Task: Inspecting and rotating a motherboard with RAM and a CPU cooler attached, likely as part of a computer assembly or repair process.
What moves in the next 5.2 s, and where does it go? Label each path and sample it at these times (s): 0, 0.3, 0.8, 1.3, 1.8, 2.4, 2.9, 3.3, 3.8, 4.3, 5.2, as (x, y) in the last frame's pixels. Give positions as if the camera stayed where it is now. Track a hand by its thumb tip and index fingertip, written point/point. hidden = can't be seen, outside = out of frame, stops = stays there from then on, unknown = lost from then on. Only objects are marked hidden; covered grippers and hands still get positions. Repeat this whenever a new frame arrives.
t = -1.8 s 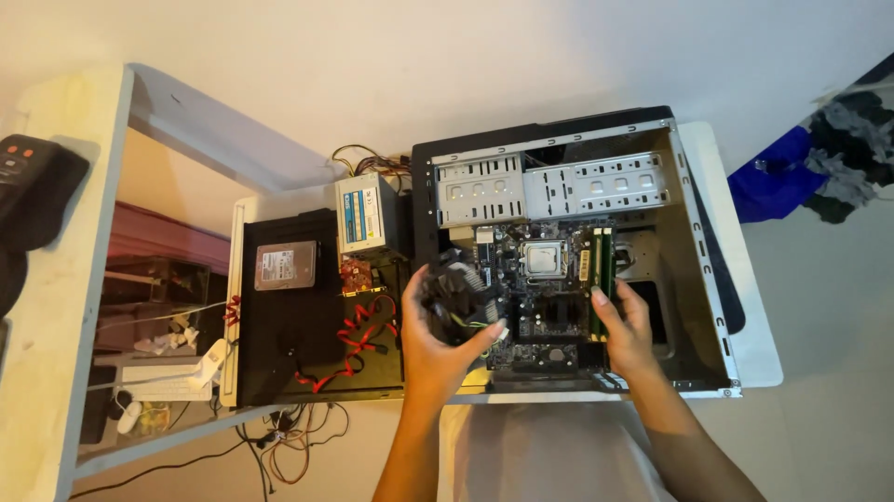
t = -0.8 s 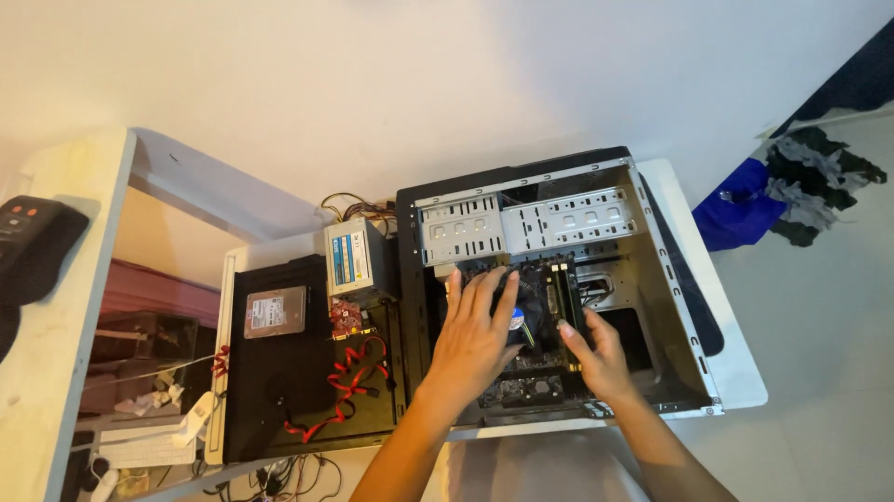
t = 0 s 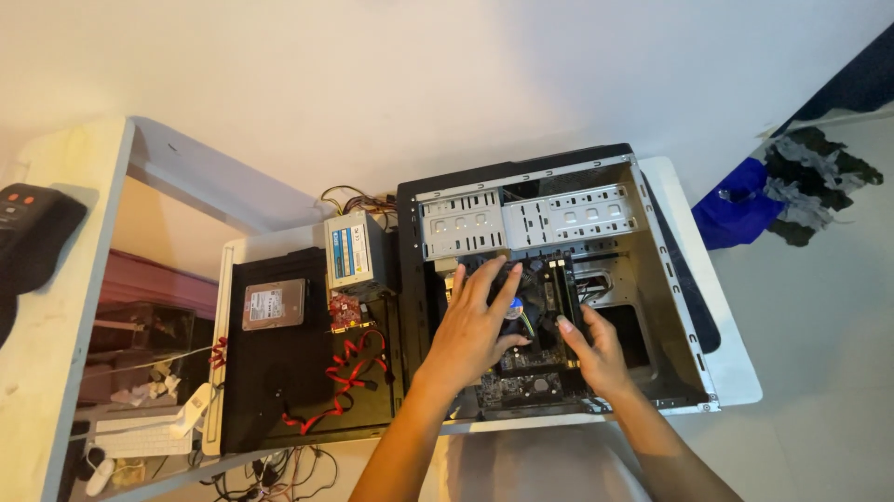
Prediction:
black motherboard with green RAM: (520, 332) (524, 335) (518, 353) (525, 362) (533, 374) (542, 382) (540, 387) (552, 397) (549, 399) (552, 393) (574, 377)
round CPU cooler with black fan: (508, 305) (513, 305) (523, 335) (537, 368) (540, 384) (543, 400) (542, 410) (553, 418) (551, 420) (557, 413) (570, 393)
left hand: (525, 338)/(519, 267) (526, 341)/(462, 253) (480, 346)/(441, 329) (495, 374)/(485, 363) (488, 395)/(487, 367) (493, 415)/(486, 361) (481, 401)/(492, 369) (494, 404)/(496, 378) (486, 397)/(494, 378) (492, 402)/(492, 379) (501, 409)/(466, 377)
right hand: (565, 321)/(569, 304) (569, 323)/(579, 306) (578, 345)/(568, 321) (579, 355)/(586, 299) (588, 374)/(588, 322) (600, 401)/(608, 343) (600, 409)/(602, 349) (613, 408)/(615, 353) (617, 409)/(622, 354) (609, 405)/(618, 346) (617, 400)/(651, 342)

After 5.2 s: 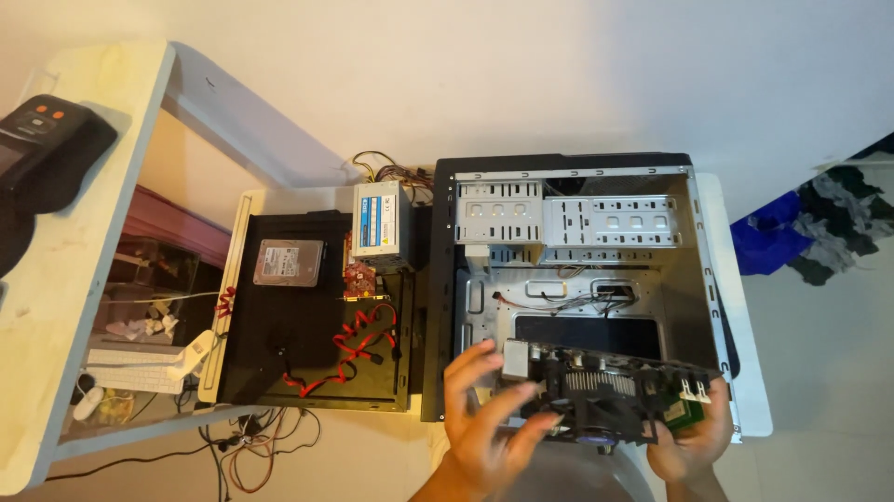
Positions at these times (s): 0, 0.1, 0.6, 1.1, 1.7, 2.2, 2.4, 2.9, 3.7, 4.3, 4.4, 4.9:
black motherboard with green RAM: (603, 388) (599, 387) (589, 393) (572, 390) (576, 405) (575, 389) (575, 389) (571, 387) stops
round CPU cooler with black fan: (598, 403) (600, 402) (601, 412) (587, 394) (592, 424) (592, 411) (592, 411) (588, 409) stops
left hand: (554, 419)/(519, 379) (546, 434)/(485, 326) (558, 453)/(551, 361) (558, 415)/(541, 356) (570, 455)/(554, 379) (575, 440)/(551, 370) (574, 438)/(550, 371) (571, 436)/(543, 366) (561, 432)/(535, 363) stops
right hand: (649, 419)/(692, 365) (650, 414)/(690, 358) (637, 408)/(649, 351) (663, 393)/(675, 337) (564, 443)/(583, 413) (569, 418)/(587, 408) (573, 419)/(588, 408) (570, 415)/(584, 397) (557, 416)/(576, 390) (561, 418)/(578, 396) (560, 418)/(577, 399) (563, 422)/(570, 397)

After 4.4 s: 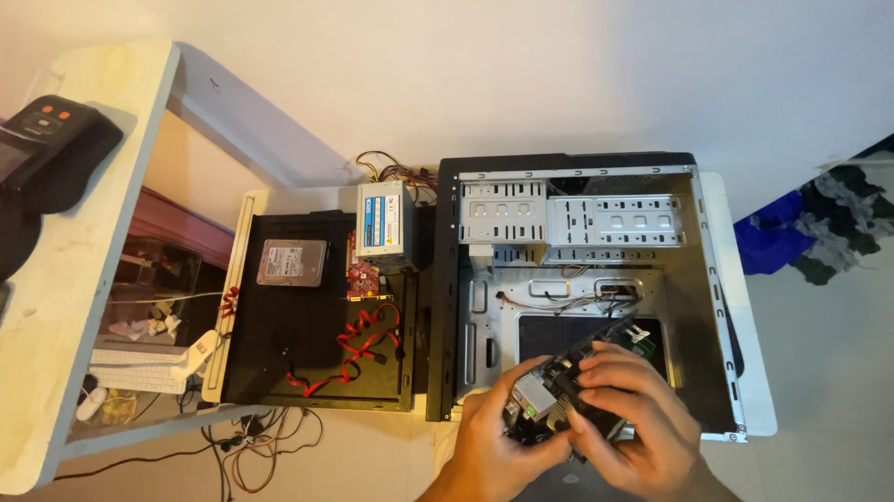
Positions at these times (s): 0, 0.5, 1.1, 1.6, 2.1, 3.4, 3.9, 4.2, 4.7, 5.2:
round CPU cooler with black fan: (594, 406) (592, 405) (594, 405) (596, 405) (599, 402) (606, 407) stops
left hand: (574, 430)/(545, 361) (572, 430)/(542, 359) (574, 431)/(544, 362) (579, 437)/(553, 361) (578, 426)/(555, 365) (582, 429)/(552, 372) (582, 431)/(554, 371) (577, 431)/(554, 374) (585, 440)/(566, 375) (581, 431)/(567, 376)
right hand: (572, 415)/(588, 395) (574, 418)/(581, 394) (572, 419)/(578, 392) (578, 422)/(581, 396) (582, 418)/(583, 395) (631, 448)/(583, 394) (661, 426)/(598, 407) (644, 429)/(597, 407) (595, 437)/(566, 371) (582, 432)/(574, 391)

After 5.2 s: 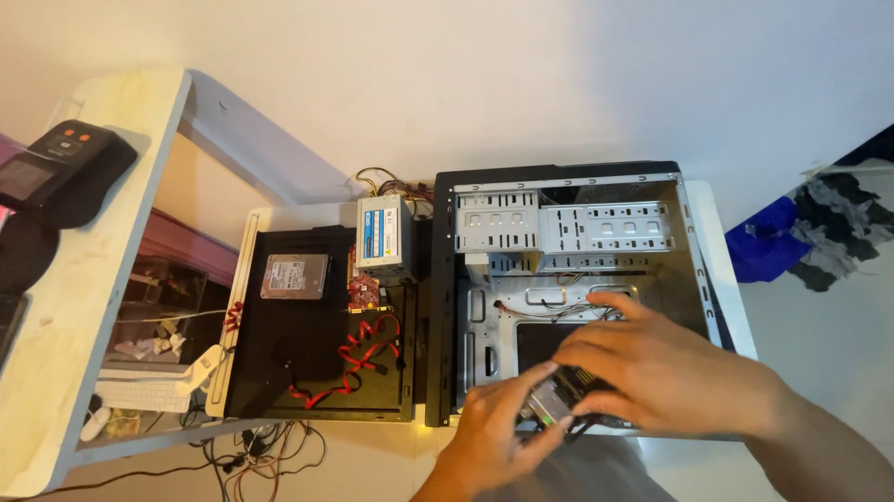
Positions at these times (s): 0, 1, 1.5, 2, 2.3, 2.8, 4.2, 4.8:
black motherboard with green RAM: (576, 382) (553, 354) (564, 373) (569, 372) (572, 379) (570, 380) (560, 329) (557, 323)
round CPU cooler with black fan: (595, 393) (556, 362) (551, 402) (554, 401) (559, 406) (560, 407) (567, 366) (564, 366)
left hand: (570, 419)/(554, 365) (458, 392)/(495, 332) (533, 410)/(534, 348) (537, 403)/(533, 370) (537, 406)/(529, 380) (536, 406)/(530, 374) (554, 370)/(541, 331) (556, 369)/(548, 330)
right hand: (569, 417)/(561, 380) (601, 352)/(589, 316) (601, 401)/(604, 360) (605, 405)/(607, 358) (610, 411)/(615, 363) (610, 411)/(615, 364) (555, 370)/(565, 338) (551, 370)/(543, 338)

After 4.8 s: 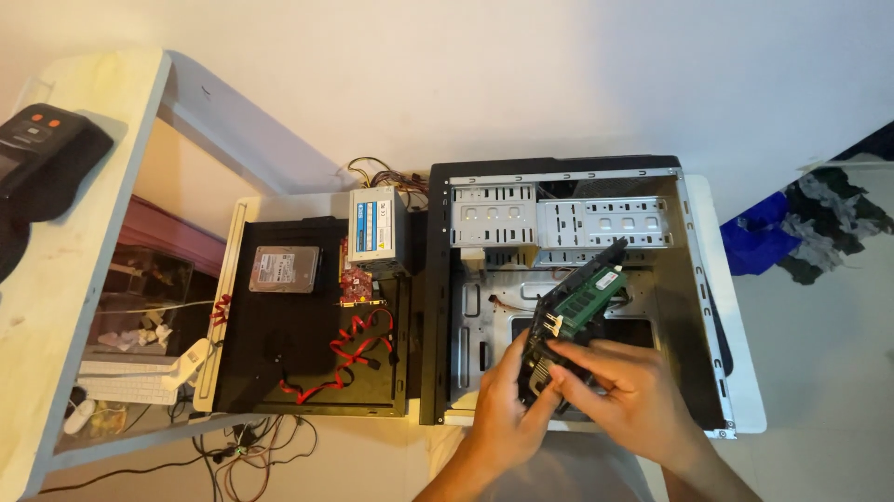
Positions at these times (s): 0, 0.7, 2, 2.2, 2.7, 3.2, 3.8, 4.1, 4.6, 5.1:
black motherboard with green RAM: (566, 326) (561, 326) (566, 333) (567, 331) (563, 327) (584, 361) (577, 355) (543, 344) (552, 376) (560, 386)
round CPU cooler with black fan: (573, 371) (568, 369) (572, 373) (572, 372) (569, 368) (573, 388) (565, 384) (543, 359) (553, 394) (561, 409)
left hand: (564, 375)/(556, 333) (556, 367)/(546, 327) (569, 372)/(563, 342) (571, 373)/(564, 339) (562, 366)/(553, 330) (557, 396)/(559, 350) (470, 387)/(494, 309) (491, 394)/(485, 317) (500, 400)/(477, 357) (509, 418)/(490, 365)
right hand: (558, 374)/(550, 341) (547, 366)/(552, 330) (562, 363)/(553, 339) (561, 365)/(554, 335) (555, 364)/(556, 337) (629, 333)/(612, 289) (631, 360)/(622, 334) (619, 352)/(609, 326) (626, 388)/(631, 323) (616, 381)/(645, 353)

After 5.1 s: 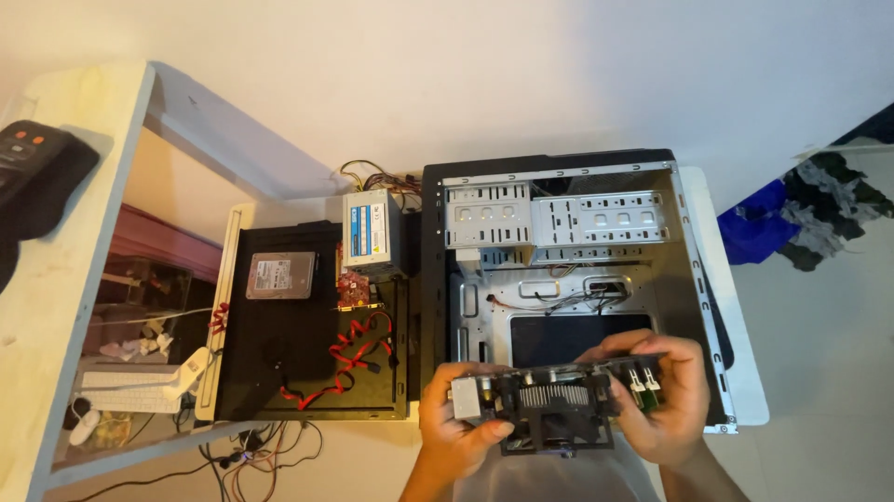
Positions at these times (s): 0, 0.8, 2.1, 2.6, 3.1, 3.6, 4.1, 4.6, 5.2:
black motherboard with green RAM: (555, 390) (556, 387) (561, 377) (561, 376) (559, 371) (553, 379) stops
round CPU cooler with black fan: (556, 414) (559, 408) (557, 401) (558, 400) (554, 395) (548, 400) stops
left hand: (504, 426)/(484, 371) (510, 410)/(490, 361) (581, 406)/(566, 397) (591, 409)/(568, 405) (588, 397)/(561, 396) (585, 402)/(555, 404) (587, 406)/(557, 403) (591, 402)/(558, 401) (588, 401)/(554, 396)
right hand: (611, 385)/(639, 355) (617, 372)/(640, 346) (587, 377)/(622, 354) (587, 380)/(624, 354) (584, 376)/(617, 351) (576, 392)/(611, 358) stops

